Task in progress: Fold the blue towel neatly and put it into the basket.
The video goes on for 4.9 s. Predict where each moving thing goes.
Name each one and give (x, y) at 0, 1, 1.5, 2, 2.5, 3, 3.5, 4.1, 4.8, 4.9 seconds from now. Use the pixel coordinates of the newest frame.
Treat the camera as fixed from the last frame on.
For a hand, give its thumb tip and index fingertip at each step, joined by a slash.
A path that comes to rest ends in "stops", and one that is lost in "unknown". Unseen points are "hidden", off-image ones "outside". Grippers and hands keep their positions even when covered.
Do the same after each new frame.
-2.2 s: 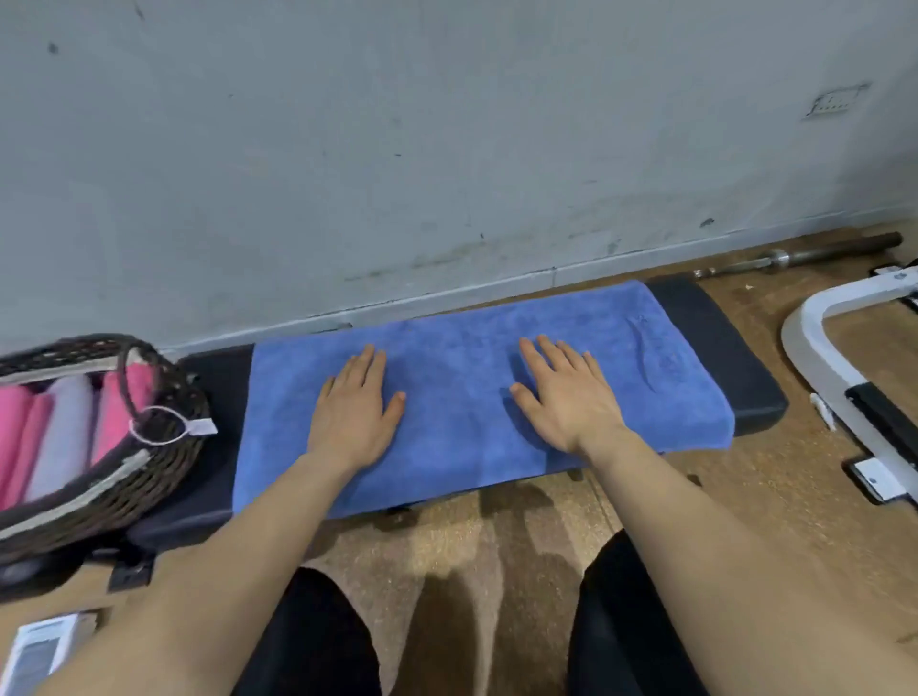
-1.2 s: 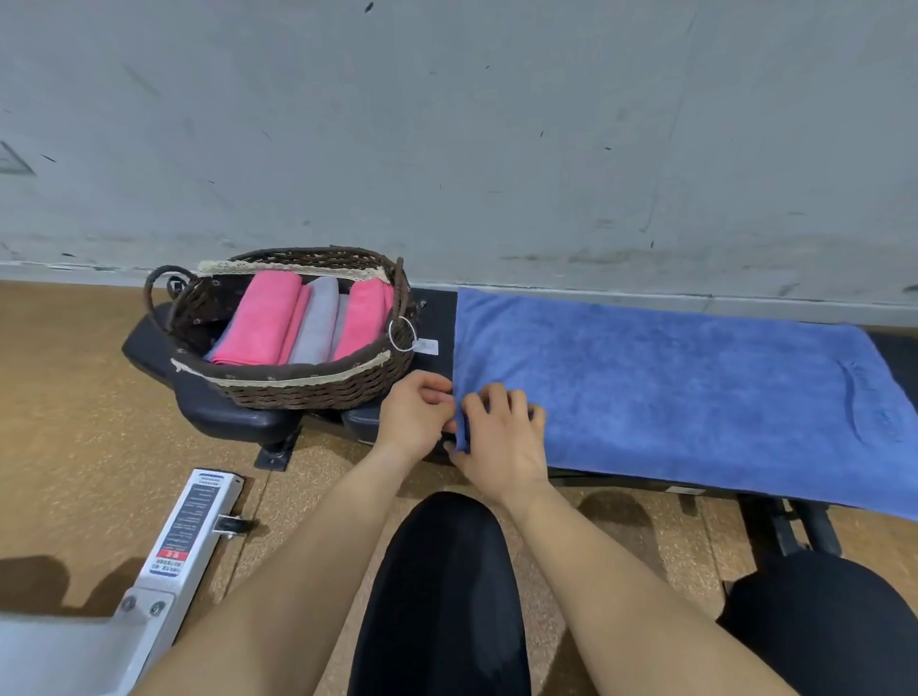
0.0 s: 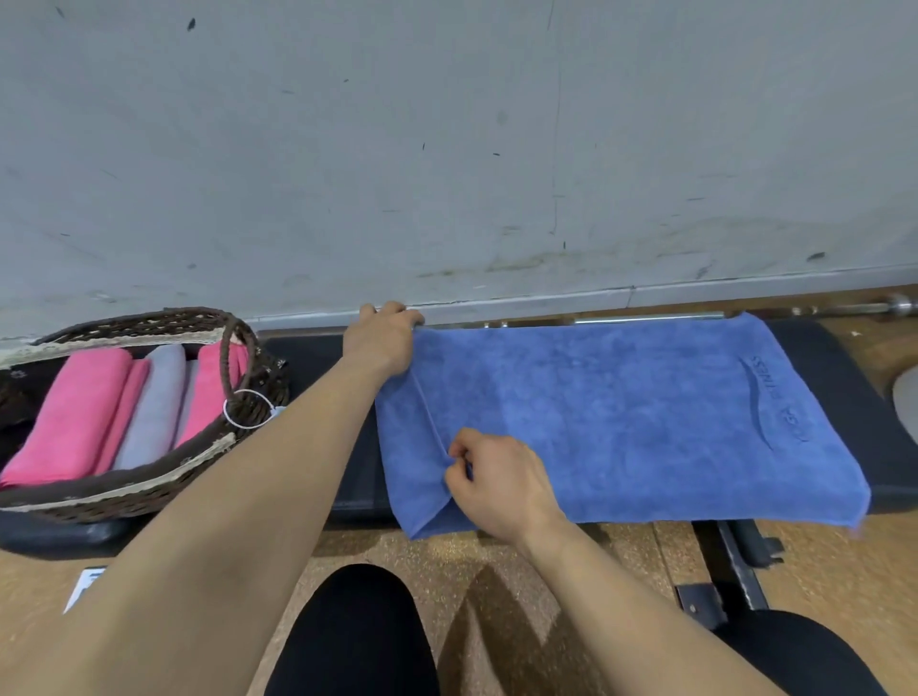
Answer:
blue towel: (617, 423) (649, 420) (676, 435) (655, 451) (661, 448) (635, 492) (590, 475) (594, 475) (619, 470) (627, 464)
left hand: (395, 335)/(417, 316) (672, 257)/(696, 249) (760, 305)/(769, 285) (725, 330)/(728, 320) (793, 333)/(771, 323) (594, 363)/(580, 382) (544, 375)/(554, 374) (559, 376)/(550, 380) (591, 393)/(568, 402) (594, 413)/(563, 421)
right hand: (458, 458)/(462, 465) (860, 474)/(857, 499) (909, 497)/(905, 496) (787, 360)/(800, 336) (784, 318)/(788, 330) (595, 392)/(580, 383) (553, 384)/(560, 382) (566, 374)/(567, 382) (603, 381)/(611, 380) (619, 369)/(635, 371)

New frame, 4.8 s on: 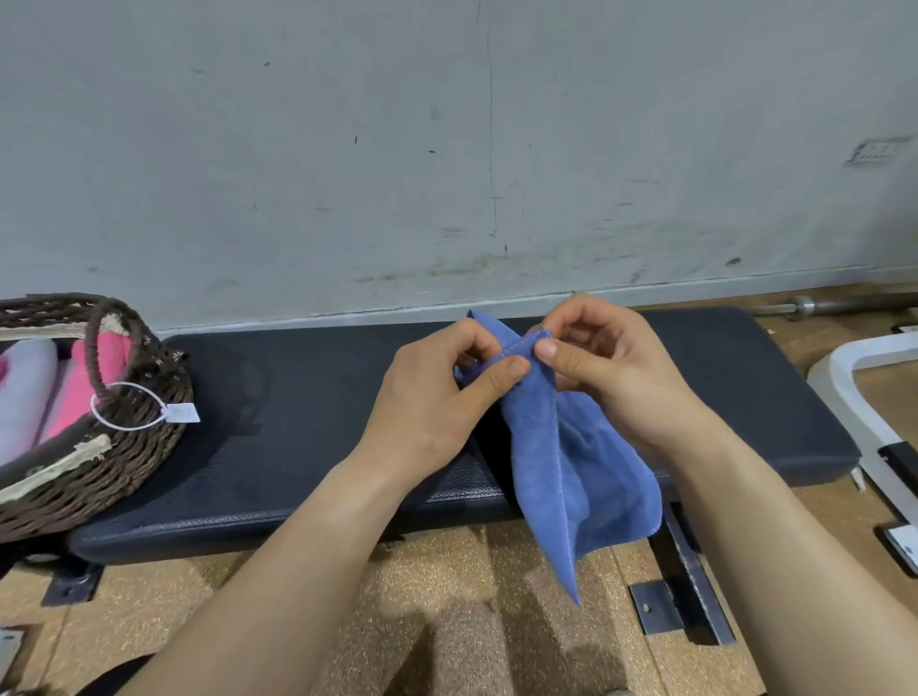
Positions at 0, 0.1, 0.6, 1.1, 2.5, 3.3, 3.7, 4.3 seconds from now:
blue towel: (562, 456) (573, 456) (578, 437) (426, 496) (437, 404) stops
left hand: (524, 360)/(500, 373) (527, 382)/(495, 395) (387, 497)/(371, 506) (217, 355)/(210, 327) (302, 375)/(300, 369) (304, 459)/(310, 452) (360, 424)/(344, 426) (422, 378)/(410, 331)
right hand: (535, 346)/(543, 344) (550, 330)/(567, 331) (697, 237)/(726, 243) (646, 312)/(663, 331) (575, 364)/(573, 361) (568, 431)/(578, 423) (537, 405)/(545, 409) (456, 389)/(473, 337)

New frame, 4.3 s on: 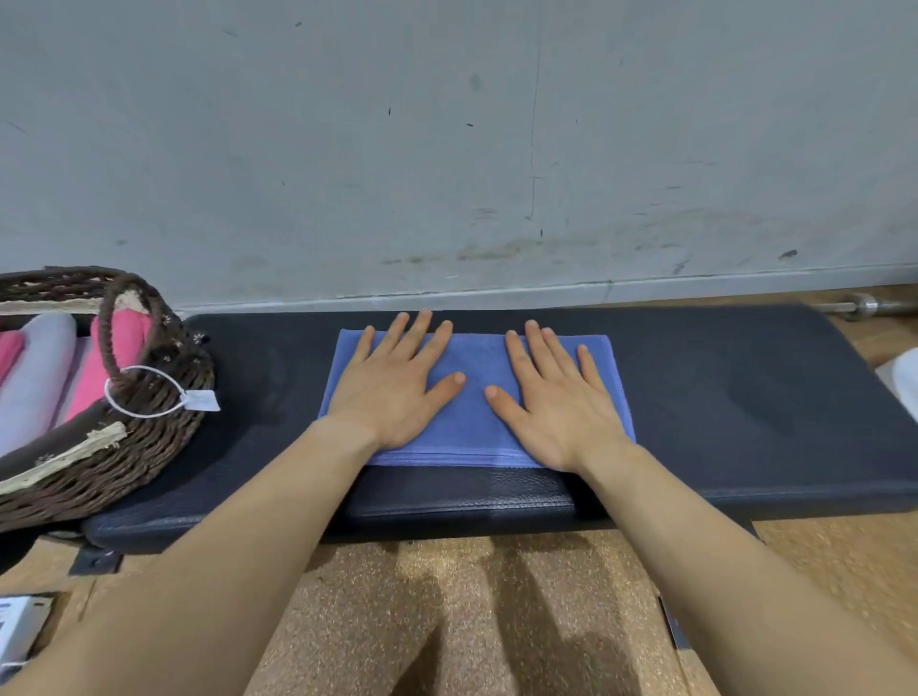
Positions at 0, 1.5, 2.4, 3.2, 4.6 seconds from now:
blue towel: (473, 399) (453, 421) (499, 434) (521, 443) (503, 431)
left hand: (457, 372)/(444, 319) (344, 368)/(319, 365) (522, 356)/(503, 330) (537, 365)/(559, 358) (458, 400)/(422, 362)
right hand: (493, 385)/(513, 328) (448, 481)/(449, 426) (553, 468)/(552, 420) (579, 390)/(568, 337) (508, 446)/(506, 391)

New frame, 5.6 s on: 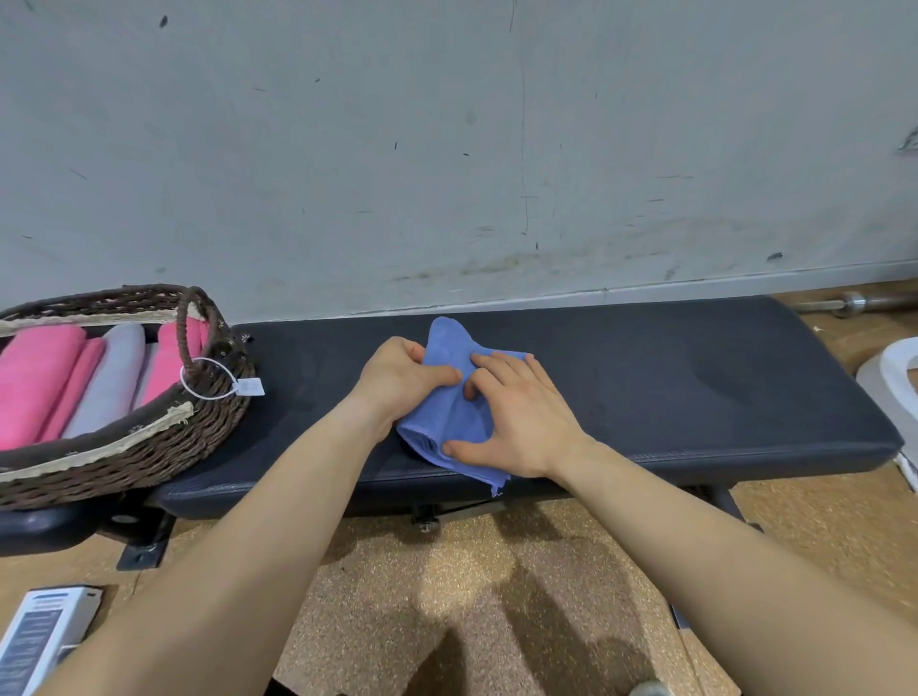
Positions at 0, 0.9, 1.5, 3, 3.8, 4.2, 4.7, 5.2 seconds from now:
blue towel: (456, 406) (501, 412) (505, 424) (509, 434) (454, 404) (400, 421) (210, 325) (71, 344)
left hand: (457, 375)/(438, 373) (486, 370)/(502, 378) (510, 397)/(507, 384) (510, 441)/(501, 394) (411, 385)/(393, 357) (368, 431)/(330, 387) (165, 388)/(129, 356) (39, 383)/(2, 371)
right hand: (447, 446)/(471, 399) (502, 428)/(504, 373) (514, 377)/(491, 348) (532, 436)/(515, 389) (483, 436)/(494, 386) (438, 435)/(464, 393) (248, 287)/(265, 236) (106, 300)/(93, 268)

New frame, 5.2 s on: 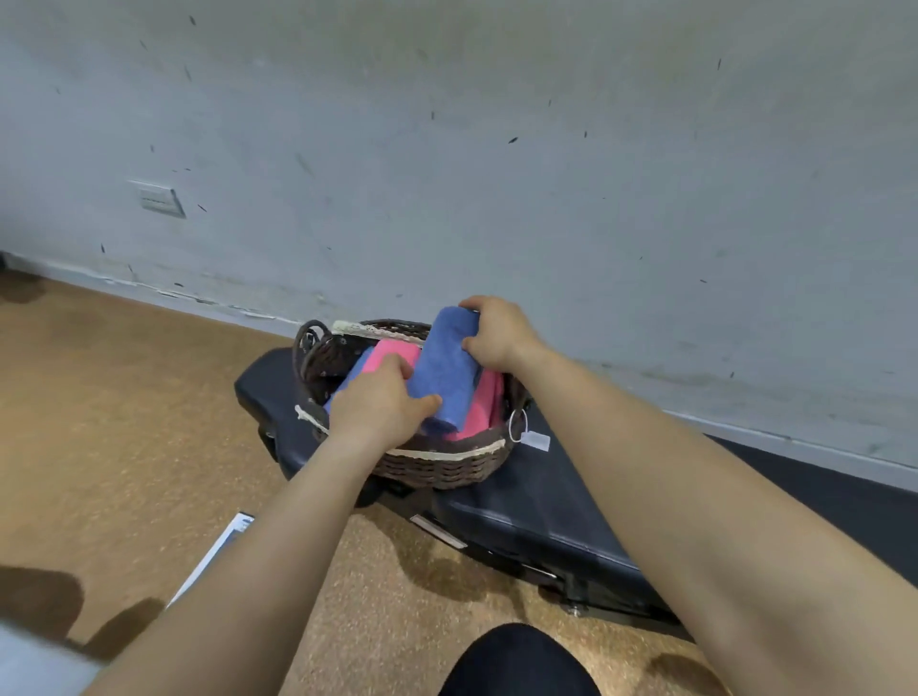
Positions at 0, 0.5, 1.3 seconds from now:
blue towel: (445, 369) (423, 391) (429, 389)
left hand: (436, 394)/(406, 375) (386, 371)/(398, 352) (425, 388)/(408, 349)
right hand: (472, 344)/(462, 316) (418, 388)/(433, 354) (413, 401)/(432, 353)

